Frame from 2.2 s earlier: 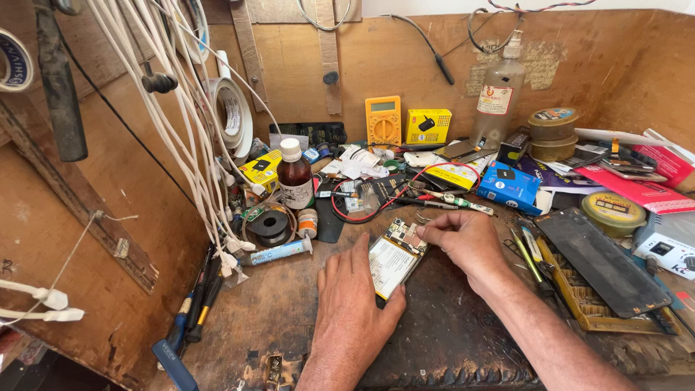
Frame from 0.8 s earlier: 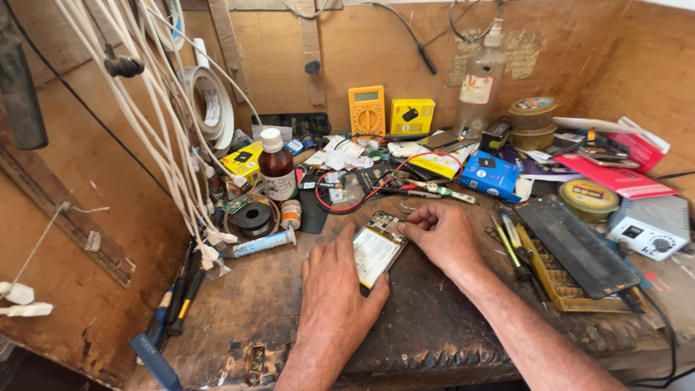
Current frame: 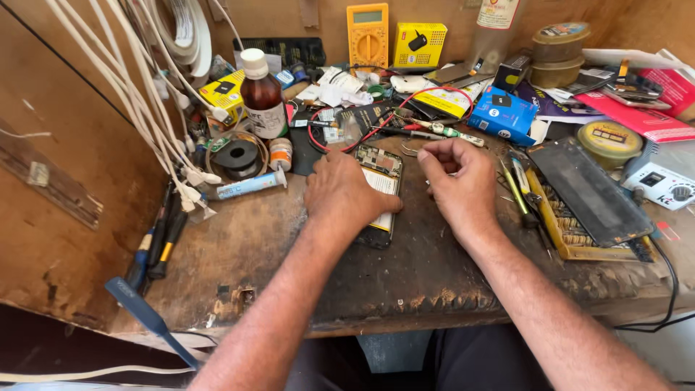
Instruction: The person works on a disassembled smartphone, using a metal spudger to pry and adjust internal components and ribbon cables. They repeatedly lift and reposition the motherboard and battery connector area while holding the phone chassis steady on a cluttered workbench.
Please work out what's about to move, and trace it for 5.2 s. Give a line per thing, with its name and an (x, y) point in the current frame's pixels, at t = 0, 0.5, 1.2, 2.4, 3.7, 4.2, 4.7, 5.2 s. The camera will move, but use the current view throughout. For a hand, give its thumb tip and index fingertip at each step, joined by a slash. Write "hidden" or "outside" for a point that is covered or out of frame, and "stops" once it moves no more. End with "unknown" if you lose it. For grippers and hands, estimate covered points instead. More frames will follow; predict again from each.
opened smartphone chassis with white battery: (376, 197) (383, 195) (390, 170) (391, 177) (391, 178) (391, 179) (392, 183) (393, 192)
phone motherboard: (379, 162) (396, 163) (383, 128) (386, 130) (384, 133) (387, 133) (392, 138) (394, 140)
left hand: (399, 209)/(336, 157) (388, 194)/(352, 163) (386, 172)/(380, 139) (384, 167)/(373, 121) (384, 172)/(377, 124) (385, 171)/(376, 123) (383, 130)/(383, 129) (385, 137)/(387, 134)
right hand: (422, 155)/(424, 155) (423, 154)/(426, 155) (413, 167)/(421, 150) (424, 144)/(421, 111) (409, 136)/(405, 111) (423, 127)/(423, 106) (421, 135)/(413, 133) (425, 134)/(413, 138)

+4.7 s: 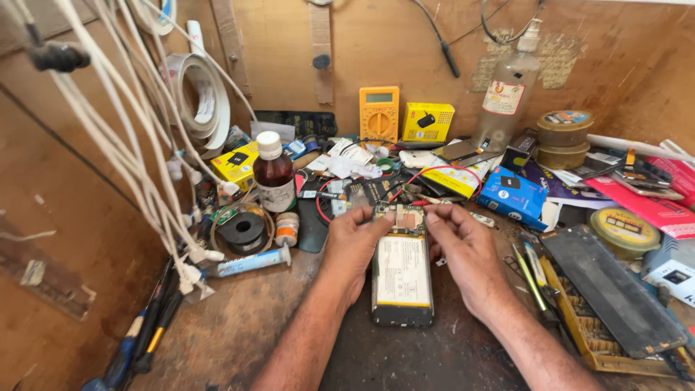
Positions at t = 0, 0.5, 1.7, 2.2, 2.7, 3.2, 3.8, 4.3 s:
left hand: (392, 215)/(391, 211) (394, 223)/(395, 217) (380, 220)/(390, 219) (402, 250)/(396, 213) (401, 258)/(401, 214) stops
right hand: (430, 220)/(421, 216) (435, 221)/(422, 223) (553, 207)/(531, 208) (449, 222)/(439, 220) (423, 217)/(418, 213) (415, 218)/(408, 214) (403, 218)/(401, 215) (398, 207)/(399, 217)

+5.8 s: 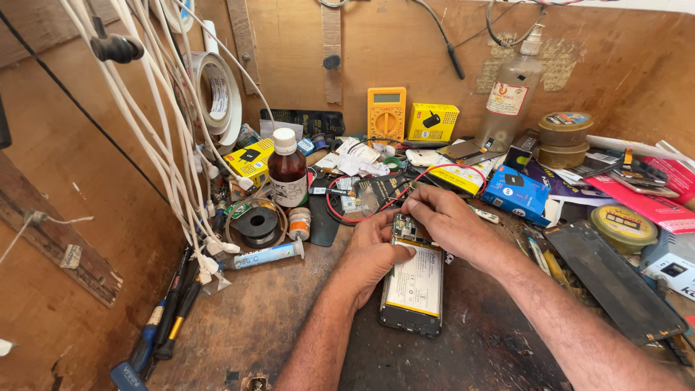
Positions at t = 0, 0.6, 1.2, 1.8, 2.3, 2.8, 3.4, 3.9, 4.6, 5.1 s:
phone motherboard: (413, 229) (416, 227) (412, 227) (397, 227) (408, 227) (416, 224) stops
left hand: (412, 253)/(412, 215) (412, 252)/(406, 213) (412, 253)/(410, 214) (407, 254)/(412, 216) (407, 250)/(409, 216) (402, 239)/(417, 211) (403, 236)/(413, 211) (407, 244)/(406, 208) stops
right hand: (408, 202)/(405, 213) (422, 210)/(422, 205) (422, 242)/(426, 231) (407, 244)/(408, 234) (411, 219)/(421, 211) (442, 219)/(445, 219) (443, 217)/(448, 210) (474, 203)/(460, 203) (455, 212)/(447, 214) (451, 209)/(443, 216)

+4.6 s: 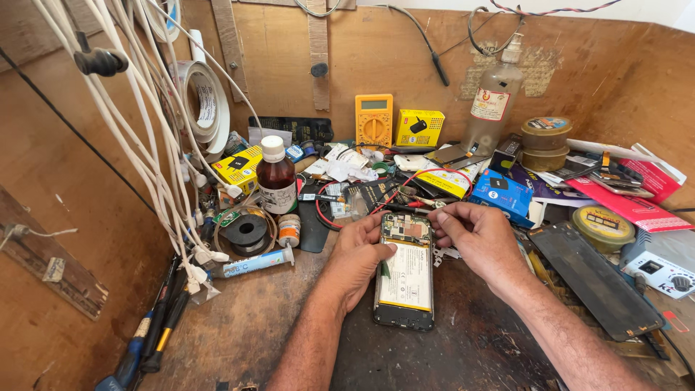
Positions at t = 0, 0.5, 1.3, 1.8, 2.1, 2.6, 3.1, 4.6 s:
phone motherboard: (406, 228) (407, 230) (408, 228) (418, 206) (415, 210) (414, 216) (412, 223) (407, 229)
right hand: (441, 216)/(433, 219) (437, 214)/(429, 221) (423, 228)/(418, 221) (443, 211)/(439, 205) (434, 215)/(432, 208) (430, 219)/(430, 212) (429, 221)/(430, 213) (425, 226)/(426, 220)

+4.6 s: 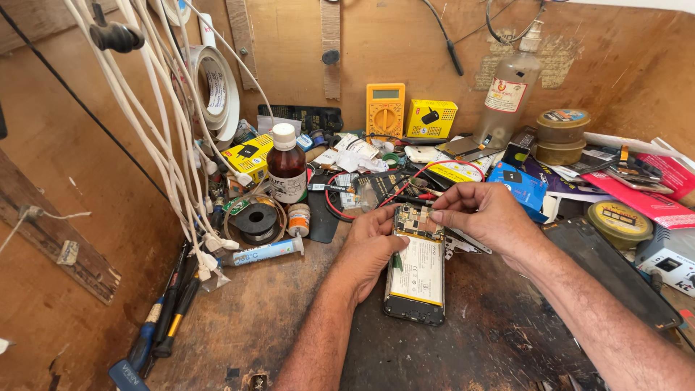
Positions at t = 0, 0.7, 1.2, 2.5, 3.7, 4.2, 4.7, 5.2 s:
left hand: (408, 240)/(408, 206) (408, 241)/(409, 209) (407, 241)/(409, 208) (400, 222)/(400, 207) (397, 214)/(401, 217) (387, 211)/(403, 218) (397, 216)/(410, 216) (406, 226)/(406, 217)
right hand: (436, 218)/(437, 212) (434, 218)/(435, 215) (431, 223)/(436, 216) (428, 217)/(425, 213) (413, 217)/(415, 217) (417, 225)/(421, 221) (419, 227)/(421, 222) (424, 225)/(422, 222)

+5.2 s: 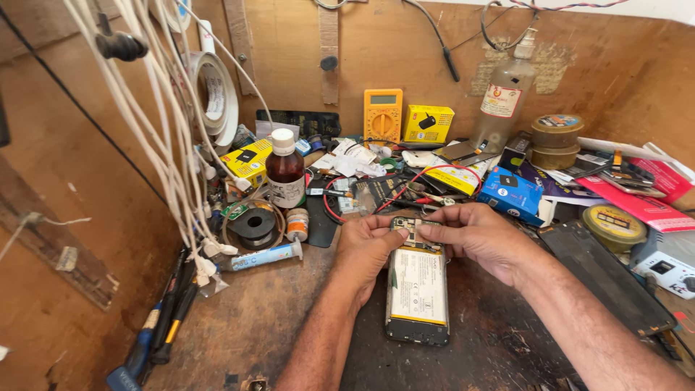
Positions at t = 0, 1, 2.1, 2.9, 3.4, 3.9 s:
opened smartphone chassis with white battery: (417, 282) (417, 285) (415, 284) (406, 271) (384, 265) (390, 267)
phone motherboard: (417, 234) (417, 235) (418, 235) (418, 231) (398, 241) (408, 249)
left hand: (406, 231)/(405, 223) (406, 233)/(405, 225) (410, 231)/(404, 223) (441, 267)/(389, 213) (395, 294)/(352, 204) (396, 291)/(367, 213)
right hand: (424, 230)/(422, 228) (429, 218)/(422, 222) (429, 233)/(425, 232) (445, 224)/(434, 227) (466, 224)/(465, 223) (444, 243)/(445, 228)

